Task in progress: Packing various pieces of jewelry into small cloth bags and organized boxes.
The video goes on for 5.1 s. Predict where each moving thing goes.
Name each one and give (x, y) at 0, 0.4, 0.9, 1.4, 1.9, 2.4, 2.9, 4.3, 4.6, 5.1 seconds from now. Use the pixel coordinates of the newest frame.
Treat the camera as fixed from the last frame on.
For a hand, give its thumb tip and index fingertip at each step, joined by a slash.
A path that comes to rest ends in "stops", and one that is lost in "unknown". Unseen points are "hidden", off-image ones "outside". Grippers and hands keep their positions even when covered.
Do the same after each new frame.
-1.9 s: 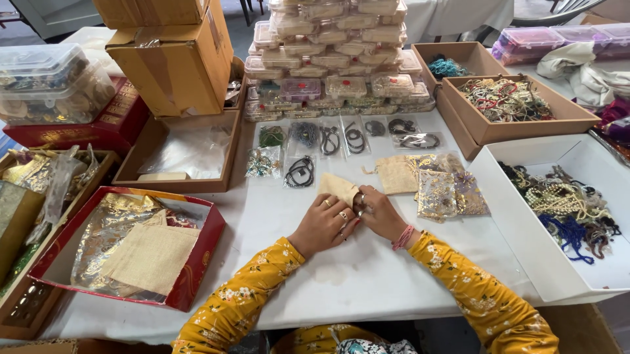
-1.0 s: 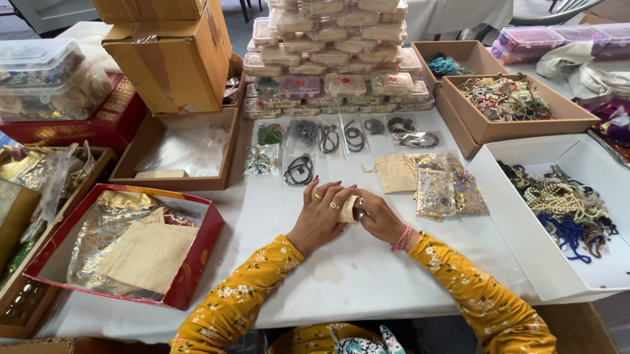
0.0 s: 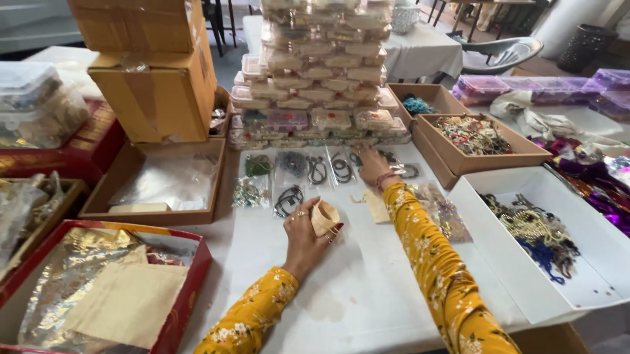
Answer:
small beige drawstring pouch: (324, 218) (321, 216) (322, 219) (324, 224) (334, 231) (333, 231) (334, 241) (330, 225) (328, 228) (328, 218)
clear packet of dark gray beads: (356, 158) (359, 173) (360, 170) (344, 213) (343, 224) hidden hidden hidden hidden hidden
left hand: (340, 228)/(317, 199) (334, 227)/(312, 197) (336, 230)/(309, 195) (342, 235)/(316, 197) (347, 243)/(328, 201) (347, 245)/(324, 200) (327, 221)/(335, 224) (296, 208)/(307, 209) (300, 210)/(311, 213) (289, 204)/(301, 208)
right hand: (363, 168)/(355, 150) (364, 174)/(356, 161) (359, 173)/(359, 162) (344, 214)/(341, 200) (336, 227)/(339, 218) (334, 230)/(330, 226) (341, 225)/(339, 219) (366, 212)/(358, 202) (341, 224)/(337, 217) (363, 203)/(362, 208)

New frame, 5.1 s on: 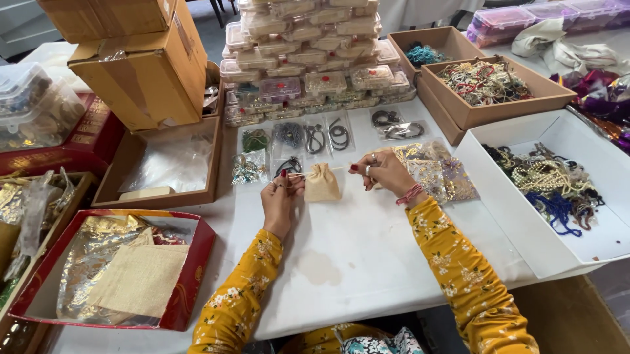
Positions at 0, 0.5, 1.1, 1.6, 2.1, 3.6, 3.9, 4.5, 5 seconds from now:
small beige drawstring pouch: (322, 185) (327, 194) (366, 147) (382, 165) (390, 190) stops
clear packet with black cord necklace: (287, 169) (287, 169) (287, 169) (287, 169) (287, 169) (287, 169) (286, 178) (292, 193) (327, 193)
large beige drawstring pouch: (139, 279) (139, 279) (139, 279) (139, 279) (139, 279) (139, 279) (139, 279) (143, 286) (108, 200)
left hand: (283, 174)/(295, 177) (299, 181)/(307, 182) (302, 183)/(309, 179) stops
right hand: (356, 166)/(356, 172) (334, 194)/(333, 191) (383, 153)/(372, 137) (388, 156)/(394, 148) (397, 180)/(402, 176) (290, 193)/(287, 161) (291, 198)/(287, 171) (292, 197)/(300, 187) (335, 194)/(333, 179)

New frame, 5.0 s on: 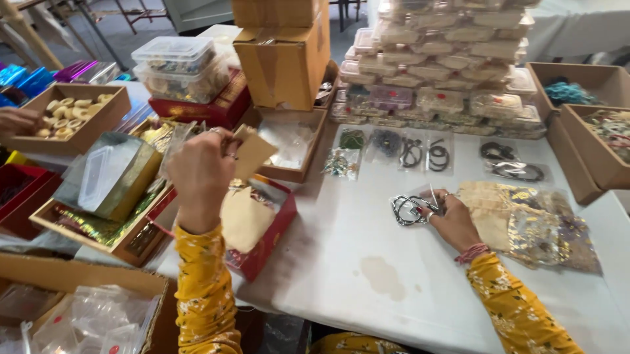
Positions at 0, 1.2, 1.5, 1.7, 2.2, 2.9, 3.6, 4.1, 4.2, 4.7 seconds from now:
clear packet with black cord necklace: (411, 208) (418, 209) (418, 214) (424, 203) (408, 206) (402, 187) (402, 182) stops
large beige drawstring pouch: (250, 152) (355, 210) (357, 209) (360, 209) (358, 209) (358, 207) (353, 204) (360, 206) (358, 207) (363, 211)
clear packet of turquoise and silver jewelry: (341, 164) (341, 164) (341, 164) (341, 164) (341, 164) (341, 164) (337, 162) (354, 151) (376, 156) (406, 195)
left hand: (231, 142)/(229, 136) (384, 206)/(376, 209) (386, 202)/(379, 205) (385, 198)/(379, 203) (383, 196)/(380, 197) (386, 203)/(378, 210) (394, 207)/(386, 212) (395, 203)/(383, 211) (390, 193)/(379, 204) (398, 197)/(398, 200)
right hand: (421, 212)/(423, 196) (429, 210)/(434, 196) (424, 218)/(425, 204) (433, 209)/(434, 196) (417, 213)/(421, 199) (416, 189)/(434, 175) (346, 171)/(348, 152) (363, 159)/(362, 147) (383, 157)/(387, 147) (425, 198)/(420, 189)

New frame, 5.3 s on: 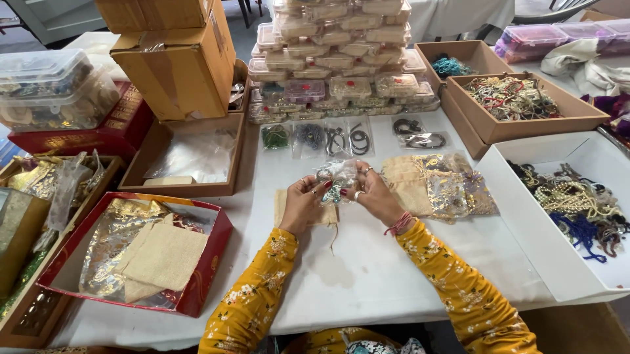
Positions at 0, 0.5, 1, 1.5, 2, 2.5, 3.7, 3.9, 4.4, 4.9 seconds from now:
large beige drawstring pouch: (303, 207) (303, 207) (303, 207) (300, 208) (304, 205) (304, 205) (300, 195) (303, 201) (302, 193) (302, 216)
clear packet of turquoise and silver jewelry: (338, 182) (332, 182) (345, 190) (358, 182) (348, 191) (345, 194) (344, 186) (342, 192) hidden hidden
left hand: (325, 185)/(326, 181) (338, 198)/(341, 191) (334, 202)/(336, 189) (342, 207)/(320, 205) (326, 194)/(324, 198) (327, 195)/(324, 197) (334, 195)/(329, 195) (335, 196)/(329, 198) (334, 198)/(329, 198) (342, 212)/(334, 209)
right hand: (344, 189)/(347, 162) (345, 185)/(360, 149) (358, 200)/(373, 194) (363, 186)/(369, 186) (350, 196)/(347, 184) (344, 199)/(342, 193) (342, 194)/(336, 183) (342, 199)/(336, 197) (338, 204)/(331, 204) (339, 217)/(337, 216)

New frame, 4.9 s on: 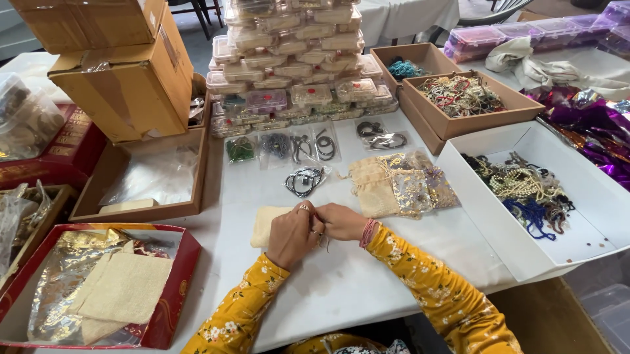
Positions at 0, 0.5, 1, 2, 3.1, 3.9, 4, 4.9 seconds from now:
large beige drawstring pouch: (279, 227) (286, 202) (301, 230) (306, 239) (307, 233) (304, 225) (297, 219) (300, 207)
left hand: (317, 218)/(310, 216) (316, 210)/(310, 198) (302, 200)/(309, 201) (302, 193)/(308, 186) (307, 202)/(304, 203) (298, 194)/(298, 200) (287, 190)/(288, 195) (262, 184)/(272, 190)
right hand: (316, 224)/(314, 222) (324, 209)/(320, 205) (325, 195)/(321, 183) (320, 211)/(317, 203) (326, 213)/(320, 207) (318, 216)/(314, 207) (325, 202)/(321, 196) (341, 183)/(334, 182)

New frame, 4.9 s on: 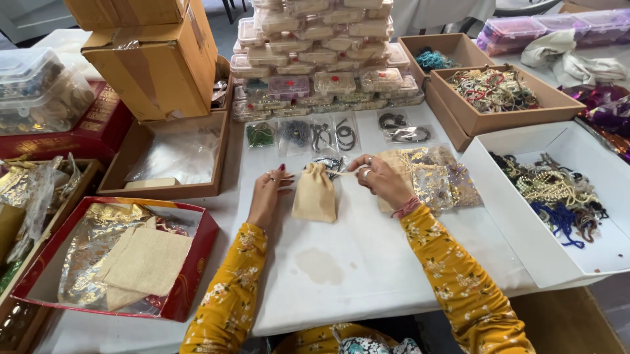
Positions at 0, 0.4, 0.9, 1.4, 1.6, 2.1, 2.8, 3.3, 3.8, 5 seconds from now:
clear packet with black cord necklace: (328, 167) (328, 167) (328, 167) (328, 167) (328, 167) (328, 167) (328, 167) (326, 172) (337, 178) (354, 167)
large beige drawstring pouch: (315, 195) (330, 198) (368, 208) (372, 206) (371, 207) stops
beige cloth pouch: (149, 261) (149, 261) (149, 261) (149, 261) (149, 261) (149, 261) (149, 261) (156, 262) (156, 192) (317, 195)
left hand: (278, 169)/(288, 175) (314, 194)/(309, 189) (324, 198)/(317, 190) (334, 213)/(336, 185) (328, 214)/(334, 181) (333, 214)/(337, 197) (329, 226)/(336, 195) (139, 243)/(113, 239) (144, 167)/(130, 165) (316, 192)/(309, 186)
right hand: (359, 173)/(352, 172) (329, 198)/(335, 179) (362, 194)/(372, 186) (368, 173)/(380, 171) (368, 181)/(375, 181) (435, 140)/(431, 134) (340, 169)/(345, 142) (332, 167)/(337, 156) (351, 174)/(348, 169) (360, 165)/(351, 159)

